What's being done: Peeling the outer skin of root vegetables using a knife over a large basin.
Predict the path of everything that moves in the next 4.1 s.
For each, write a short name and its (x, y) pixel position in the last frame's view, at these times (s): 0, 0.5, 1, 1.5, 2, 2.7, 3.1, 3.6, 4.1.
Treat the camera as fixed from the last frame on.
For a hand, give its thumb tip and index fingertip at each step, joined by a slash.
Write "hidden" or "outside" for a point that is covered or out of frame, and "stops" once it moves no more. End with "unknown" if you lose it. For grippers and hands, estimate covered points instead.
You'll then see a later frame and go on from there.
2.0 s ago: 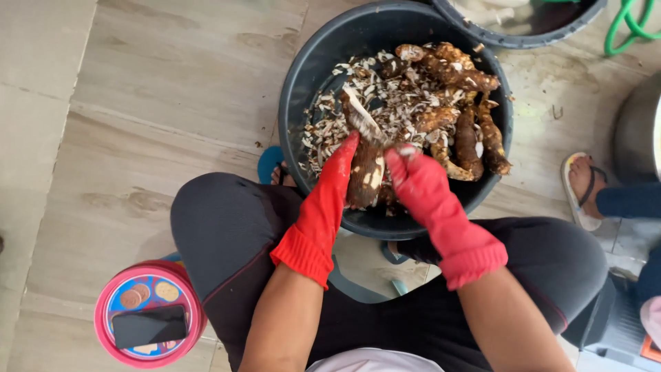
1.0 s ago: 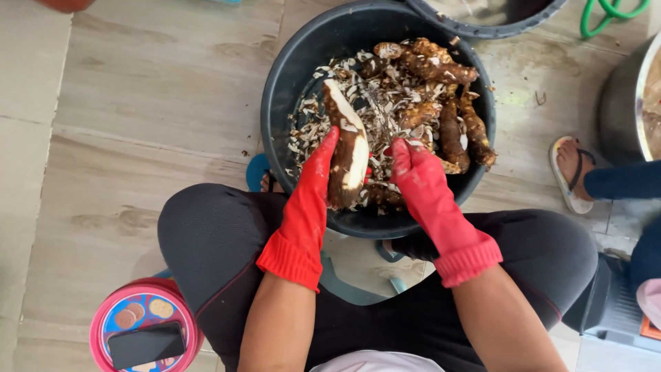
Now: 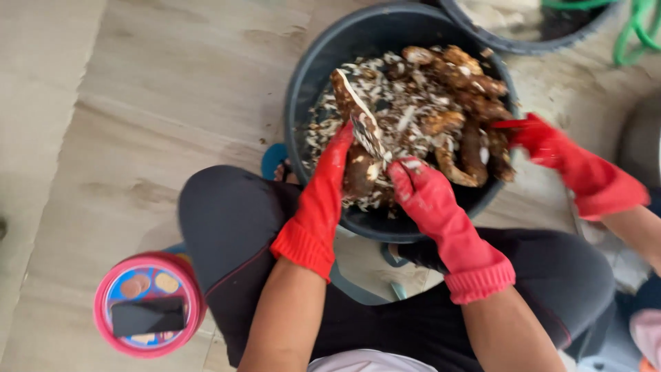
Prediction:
long partly peeled root vegetable: (360, 136) (376, 140) (396, 155) (369, 136) (368, 135) (369, 131) (356, 131) (385, 160) (383, 154)
peeling knife: (383, 157) (403, 139) (419, 130) (402, 169) (399, 164) (402, 146) (373, 175) (414, 131) (400, 143)
left hand: (363, 117)/(362, 117) (380, 125)/(371, 124) (404, 142)/(394, 134) (365, 121)/(371, 127) (364, 125)/(373, 132) (376, 120)/(362, 113) (353, 122)/(357, 122) (385, 140)/(383, 130) (380, 153)/(382, 144)
right hand: (387, 169)/(391, 165) (400, 148)/(402, 150) (417, 133)/(421, 144) (412, 163)/(405, 189) (411, 175)/(408, 197) (407, 153)/(400, 168) (383, 184)/(381, 183) (410, 143)/(416, 144) (400, 158)/(404, 153)

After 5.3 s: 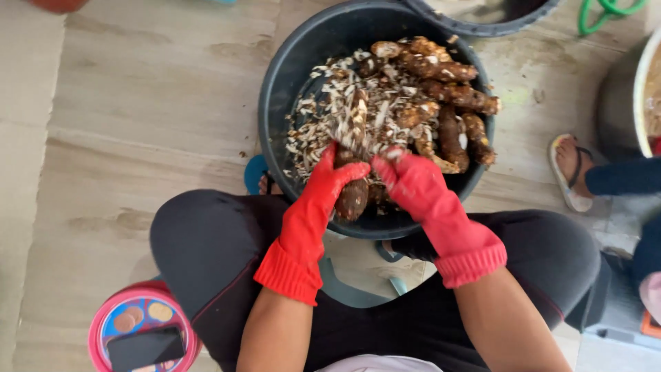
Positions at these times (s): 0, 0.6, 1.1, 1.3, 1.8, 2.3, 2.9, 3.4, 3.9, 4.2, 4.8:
long partly peeled root vegetable: (354, 155) (369, 170) (345, 155) (351, 153) (350, 163) (350, 154) (370, 170) (357, 158) (333, 143) (350, 153) (334, 144)
peeling knife: (368, 155) (406, 118) (354, 150) (362, 150) (360, 154) (367, 151) (424, 113) (398, 108) (367, 158) (370, 140) (366, 152)
left hand: (384, 170)/(358, 139) (388, 194)/(364, 146) (362, 170)/(334, 145) (367, 178)/(340, 143) (365, 181)/(332, 145) (372, 172)/(337, 136) (388, 191)/(368, 148) (380, 191)/(353, 138) (359, 159)/(325, 124) (374, 170)/(341, 131) (362, 154)/(333, 124)
right hand: (376, 167)/(385, 165) (406, 131)/(416, 136) (361, 168)/(366, 155) (369, 158)/(376, 147) (366, 165)/(370, 156) (368, 160)/(376, 152) (413, 125)/(421, 130) (398, 129)/(406, 128) (373, 172)/(378, 162) (370, 159)/(381, 153) (375, 171)/(378, 165)

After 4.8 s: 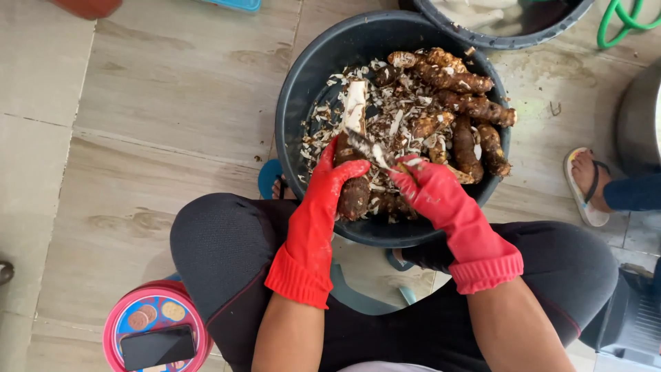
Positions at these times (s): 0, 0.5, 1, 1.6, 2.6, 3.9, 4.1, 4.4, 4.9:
long partly peeled root vegetable: (352, 150) (368, 156) (366, 154) (355, 148) stops
peeling knife: (382, 159) (415, 134) (399, 145) (399, 148) (396, 148) (379, 151) (377, 151) (398, 141) (404, 148)
left hand: (381, 161)/(351, 131) (387, 178)/(366, 140) (383, 173)/(363, 135) (380, 171)/(349, 128) (380, 166)/(340, 126) (379, 164)/(338, 132) (378, 163)/(337, 134) (383, 156)/(345, 131) (376, 168)/(341, 128)
right hand: (391, 178)/(394, 172) (416, 147)/(410, 158) (401, 162)/(412, 150) (401, 167)/(409, 158) (395, 171)/(405, 164) (387, 167)/(389, 170) (381, 163)/(378, 181) (400, 148)/(383, 174) (409, 160)/(423, 161)

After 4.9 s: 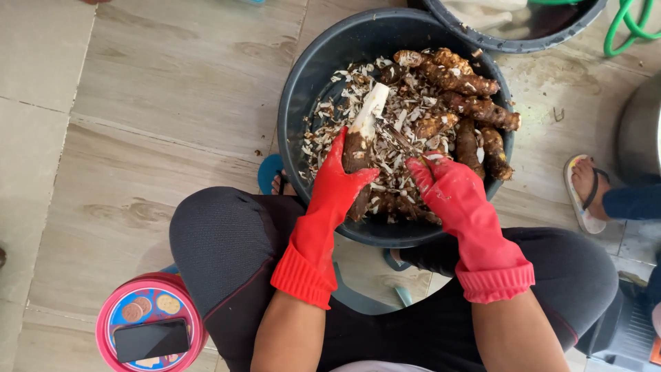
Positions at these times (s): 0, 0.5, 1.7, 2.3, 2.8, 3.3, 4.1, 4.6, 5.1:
long partly peeled root vegetable: (357, 150) (367, 150) (389, 175) (394, 186) (377, 156) (378, 163) (383, 160) (373, 153) (382, 159)
peeling knife: (407, 150) (410, 144) (447, 106) (454, 108) (387, 154) (394, 147) (432, 118) (391, 144) (439, 113)
left hand: (379, 169)/(345, 127) (386, 162)/(360, 131) (383, 193)/(391, 159) (388, 199)/(398, 168) (363, 147)/(379, 164) (368, 149)/(386, 183) (366, 149)/(391, 183) (357, 144)/(378, 163) (367, 148)/(379, 154)
right hand: (412, 162)/(425, 164) (415, 150)/(393, 167) (446, 130)/(449, 124) (453, 122)/(455, 121) (395, 167)/(403, 154) (398, 164)/(404, 152) (434, 138)/(431, 151) (391, 168)/(396, 158) (427, 132)/(421, 140)

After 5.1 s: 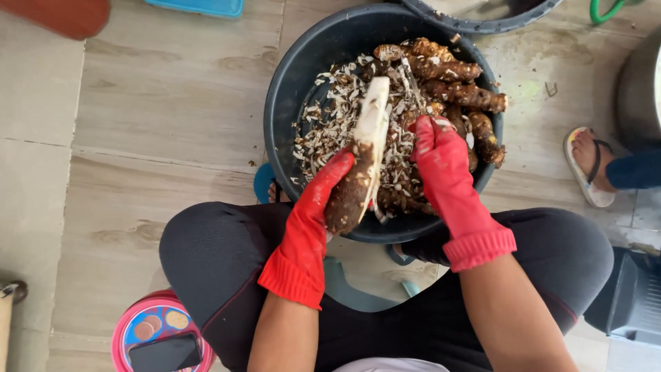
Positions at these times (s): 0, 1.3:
long partly peeled root vegetable: (365, 157) (355, 146)
peeling knife: (420, 105) (364, 146)
left hand: (347, 148)/(363, 152) (341, 149)/(345, 139)
right hand: (409, 126)/(406, 134) (373, 161)/(376, 172)

